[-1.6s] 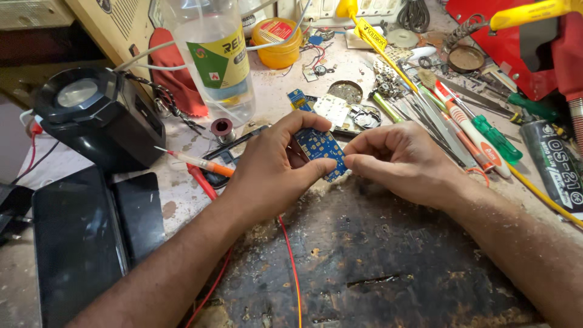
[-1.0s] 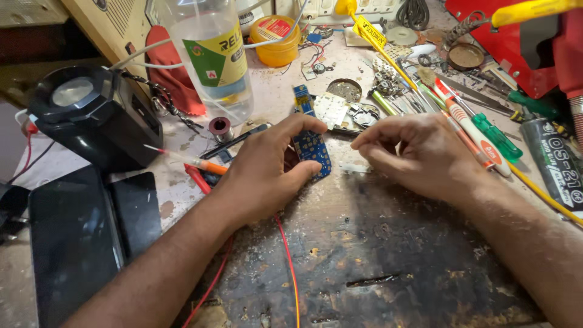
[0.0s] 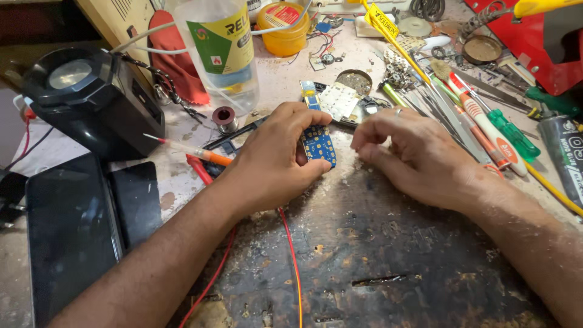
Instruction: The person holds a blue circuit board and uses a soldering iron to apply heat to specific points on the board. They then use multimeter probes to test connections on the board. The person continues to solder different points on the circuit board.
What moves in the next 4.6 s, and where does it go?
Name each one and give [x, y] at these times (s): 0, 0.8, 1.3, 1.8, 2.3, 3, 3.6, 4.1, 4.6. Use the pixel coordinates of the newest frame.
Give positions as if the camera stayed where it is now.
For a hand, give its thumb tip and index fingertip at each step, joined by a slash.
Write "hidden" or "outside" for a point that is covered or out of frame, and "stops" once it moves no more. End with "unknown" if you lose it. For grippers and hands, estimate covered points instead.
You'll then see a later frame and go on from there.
small metal razor blade: [349, 162] [341, 152] [338, 151] [338, 155] stops
left hand: [324, 168]/[324, 124] [326, 168]/[332, 117] [324, 174]/[331, 124] [326, 172]/[333, 123] [327, 170]/[335, 121] [330, 170]/[340, 119] [327, 173]/[337, 124] stops
right hand: [362, 153]/[358, 146] [347, 154]/[346, 143] [346, 156]/[343, 146] [344, 158]/[341, 152] [344, 158]/[340, 154] [344, 156]/[340, 150] [343, 161]/[341, 151] stops

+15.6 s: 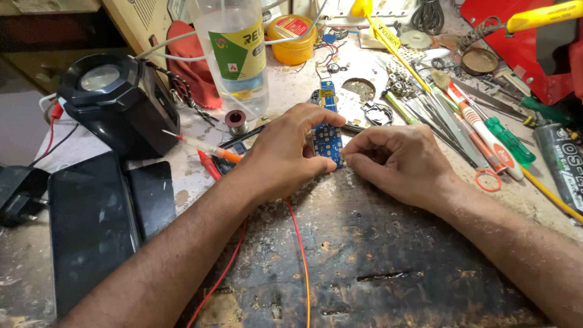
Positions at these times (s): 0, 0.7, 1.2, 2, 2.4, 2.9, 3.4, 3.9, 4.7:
blue circuit board: [327, 137] [322, 135] [331, 135] [280, 161] [280, 161] [350, 173] [345, 170] [341, 167] [341, 167]
red test probe with wire: [209, 165] [209, 165] [209, 165] [209, 165] [209, 165] [209, 165] [232, 191] [234, 192] [308, 141]
orange tester probe with wire: [216, 151] [216, 151] [216, 151] [216, 151] [216, 151] [216, 151] [263, 151] [430, 90] [382, 147]
left hand: [333, 170]/[340, 124] [330, 161]/[336, 118] [339, 154]/[340, 117] [277, 102]/[274, 95] [264, 94]/[256, 83] [193, 164]/[203, 154] [196, 168]/[205, 166] [201, 173]/[208, 176] [336, 155]/[337, 146]
right hand: [350, 158]/[348, 151] [359, 152]/[368, 146] [364, 149]/[373, 135] [370, 160]/[366, 155] [314, 191]/[316, 159] [353, 215]/[376, 179] [286, 165]/[276, 154] [400, 100]/[440, 84] [357, 200]/[367, 151]

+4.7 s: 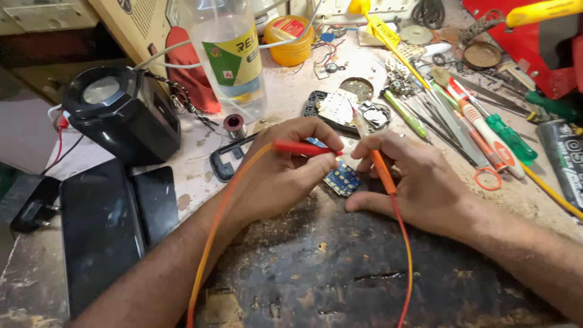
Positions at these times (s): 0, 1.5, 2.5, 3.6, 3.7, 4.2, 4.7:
red test probe with wire: [302, 149] [280, 141] [282, 141] [286, 142] stops
orange tester probe with wire: [375, 155] [437, 193] [448, 206] [438, 195] [437, 195] [434, 199] [436, 193]
left hand: [331, 162]/[332, 152] [316, 161]/[312, 162] [316, 160]/[310, 164] [320, 164]/[309, 165] stops
right hand: [354, 206]/[364, 156] [389, 196]/[384, 189] [393, 195]/[391, 188] [392, 193]/[393, 187] [392, 193]/[392, 189] stops

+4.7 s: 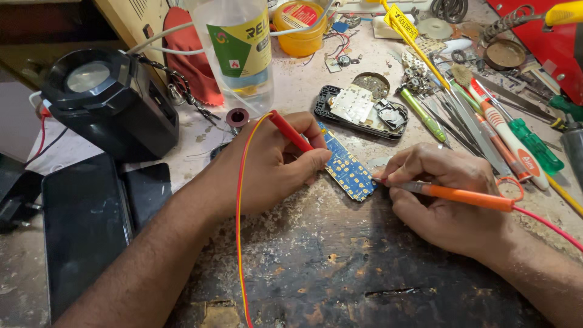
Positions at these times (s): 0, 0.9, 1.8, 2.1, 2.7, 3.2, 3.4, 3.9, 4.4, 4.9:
red test probe with wire: [293, 133] [294, 137] [348, 209] [234, 153] hidden hidden hidden hidden hidden hidden
orange tester probe with wire: [448, 193] [443, 200] [419, 214] [256, 189] [260, 187] hidden hidden hidden hidden hidden
small metal razor blade: [381, 161] [381, 161] [381, 161] [381, 161] [381, 161] hidden hidden hidden hidden [364, 174]
left hand: [326, 160]/[314, 157] [327, 161]/[315, 155] [349, 182]/[390, 139] [246, 133]/[263, 130] [260, 132]/[280, 127] [368, 197]/[346, 117] [388, 218]/[333, 111] [380, 218]/[324, 119] [372, 206]/[326, 125] [366, 214]/[326, 124]
right hand: [396, 189]/[400, 182] [393, 194]/[397, 186] [375, 187]/[389, 168] [396, 154]/[393, 143] [385, 168]/[379, 152] [373, 173]/[376, 165] [384, 164]/[392, 159] [380, 168]/[374, 155] [374, 181]/[368, 172] [375, 179]/[367, 164]

